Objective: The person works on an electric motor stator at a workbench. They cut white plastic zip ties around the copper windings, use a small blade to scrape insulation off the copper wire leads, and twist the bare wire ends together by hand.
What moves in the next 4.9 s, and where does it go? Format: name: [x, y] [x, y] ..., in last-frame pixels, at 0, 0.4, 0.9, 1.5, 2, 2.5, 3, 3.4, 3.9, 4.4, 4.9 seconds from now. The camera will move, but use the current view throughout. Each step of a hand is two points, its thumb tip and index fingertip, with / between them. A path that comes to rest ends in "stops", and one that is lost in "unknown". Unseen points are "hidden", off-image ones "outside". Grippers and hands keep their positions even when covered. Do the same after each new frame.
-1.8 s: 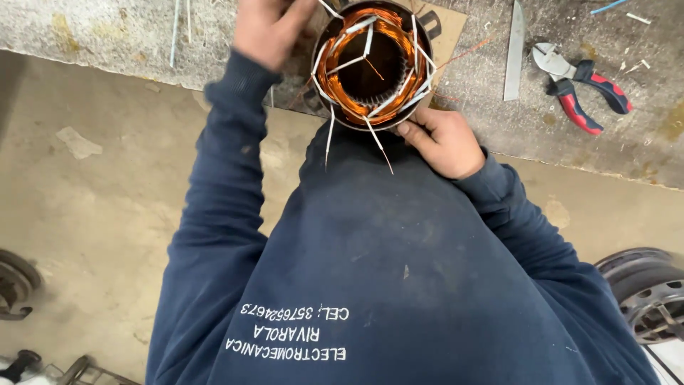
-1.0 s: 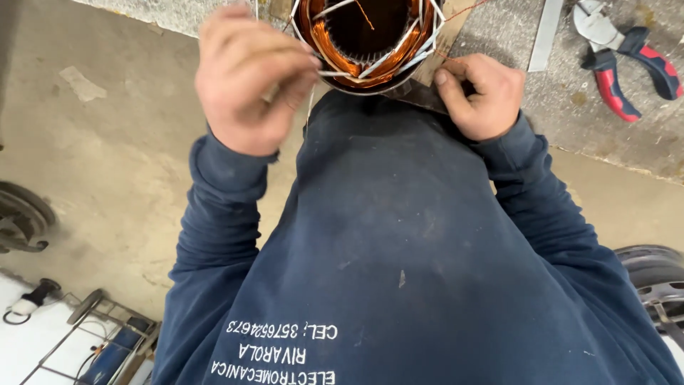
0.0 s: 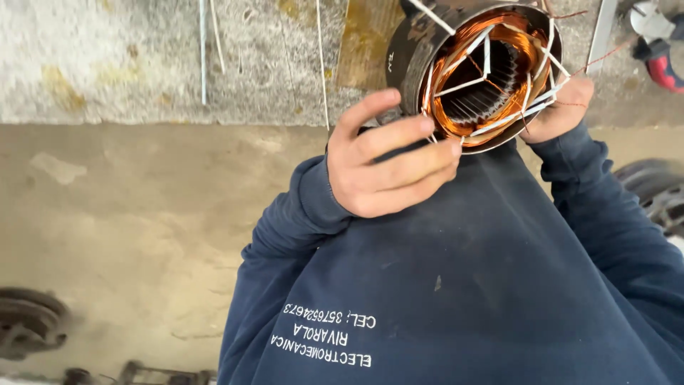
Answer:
left hand: [442, 156]/[447, 163] [434, 149]/[432, 137] [422, 85]/[418, 77] [439, 93]/[436, 85] [500, 84]/[492, 85] [449, 106]/[446, 100] [435, 94]/[427, 78] [437, 96]/[427, 78] [396, 113]/[386, 106] [416, 148]/[402, 151] [440, 145]/[421, 144]
right hand: [508, 89]/[515, 67] [512, 99]/[531, 101] [504, 84]/[509, 88] [506, 75]/[512, 78] [513, 73]/[519, 74] [512, 74]/[517, 74] [512, 73]/[515, 75] [512, 74]/[515, 76] [513, 73]/[517, 76] [522, 71]/[528, 74] [536, 62]/[543, 43]

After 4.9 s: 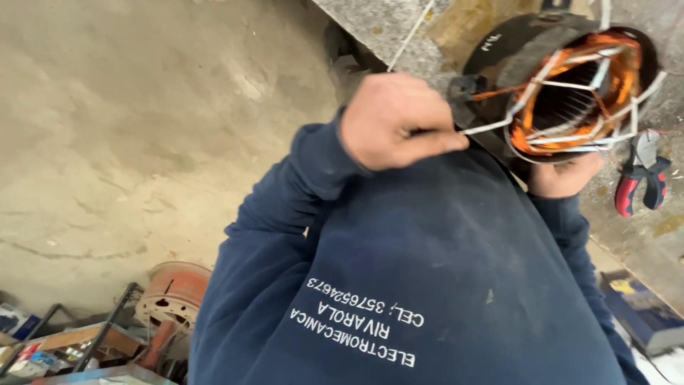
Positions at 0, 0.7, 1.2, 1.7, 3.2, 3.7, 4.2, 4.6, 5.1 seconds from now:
left hand: [460, 140]/[442, 129] [449, 101]/[430, 91] [417, 36]/[411, 43] outside/[396, 6] outside/[370, 3] outside/[363, 1] outside/[362, 1] outside/[372, 2] outside/[373, 10]
right hand: [540, 132]/[554, 118] [629, 145]/[618, 113] [608, 170]/[581, 136] [537, 152]/[548, 151] [508, 190]/[517, 195] [504, 177]/[512, 185] [509, 169]/[516, 178] [508, 167]/[513, 176] [506, 166]/[509, 173]

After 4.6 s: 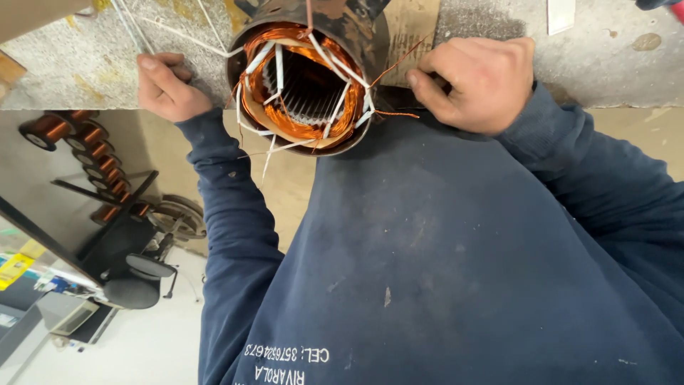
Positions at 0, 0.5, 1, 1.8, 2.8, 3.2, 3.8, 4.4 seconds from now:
left hand: [142, 61]/[177, 61] [147, 72]/[180, 70] [145, 73]/[178, 70] [138, 59]/[170, 57] [104, 93]/[138, 66] [133, 96]/[167, 66] [146, 72]/[183, 65] [167, 57]/[195, 54]

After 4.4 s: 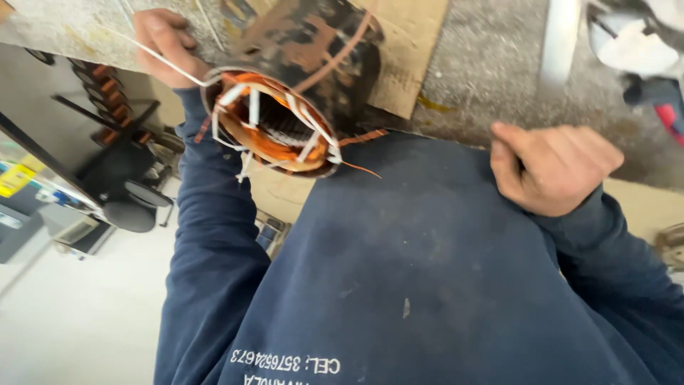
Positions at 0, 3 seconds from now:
left hand: [144, 25]/[176, 27] [280, 150]/[263, 151]

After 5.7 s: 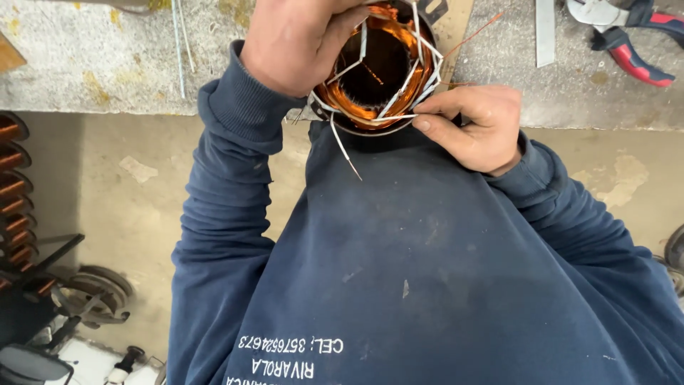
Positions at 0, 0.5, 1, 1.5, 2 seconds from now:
left hand: [354, 12]/[367, 1] [356, 21]/[371, 19] [294, 15]/outside [351, 136]/[343, 126] [479, 112]/[511, 99]
right hand: [419, 117]/[425, 105] [413, 121]/[420, 109] [421, 129]/[432, 116] [432, 123]/[440, 111] [655, 105]/[663, 107]

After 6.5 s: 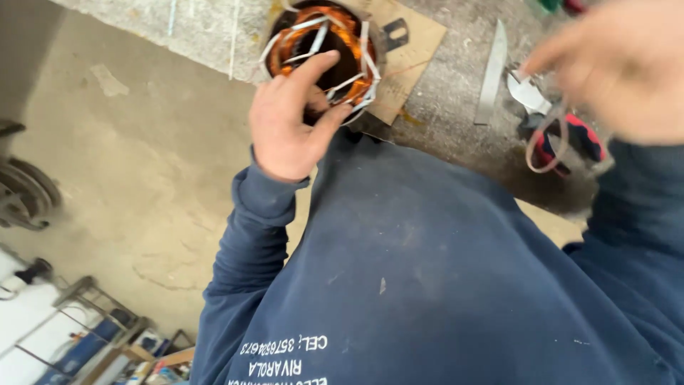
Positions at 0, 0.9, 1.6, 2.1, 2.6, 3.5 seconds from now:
brown insulated wire: hidden [487, 141] [451, 87] [469, 74] [464, 67] [448, 108]
left hand: [341, 108]/[330, 56] [332, 172]/[351, 154] [330, 106]/[321, 85] [321, 95]/[308, 89] [318, 93]/[311, 89] [313, 134]/[310, 123]

